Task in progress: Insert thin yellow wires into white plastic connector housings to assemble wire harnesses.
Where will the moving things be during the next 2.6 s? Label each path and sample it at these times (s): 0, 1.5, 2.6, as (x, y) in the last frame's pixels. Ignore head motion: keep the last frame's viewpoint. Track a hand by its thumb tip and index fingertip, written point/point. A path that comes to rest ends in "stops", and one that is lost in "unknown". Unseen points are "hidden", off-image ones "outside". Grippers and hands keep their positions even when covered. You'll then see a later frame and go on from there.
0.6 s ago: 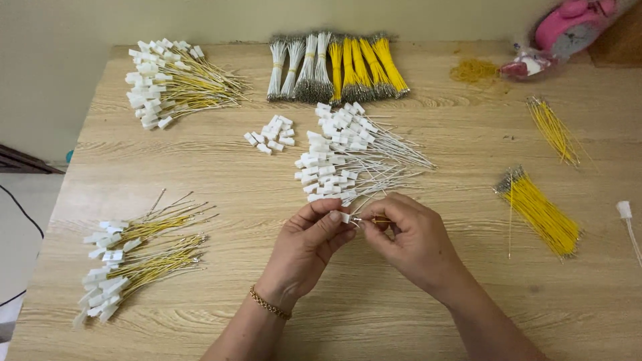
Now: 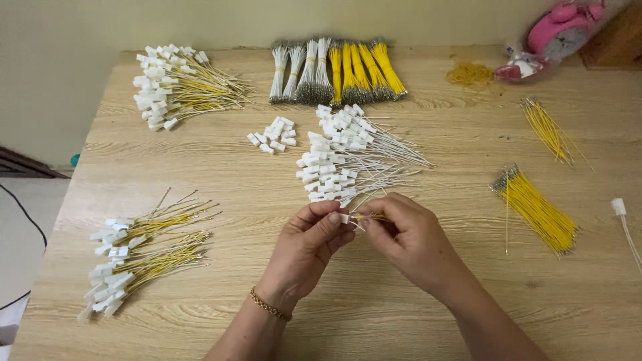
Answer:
white connector with wire leads: (347, 219) (316, 269) (316, 269)
small bunch of thin yellow wires: (378, 218) (404, 202) (376, 217)
left hand: (332, 218)/(337, 207) (333, 196)/(331, 187) (335, 217)/(338, 209)
right hand: (366, 225)/(360, 216) (384, 209)/(381, 200) (366, 226)/(357, 218)

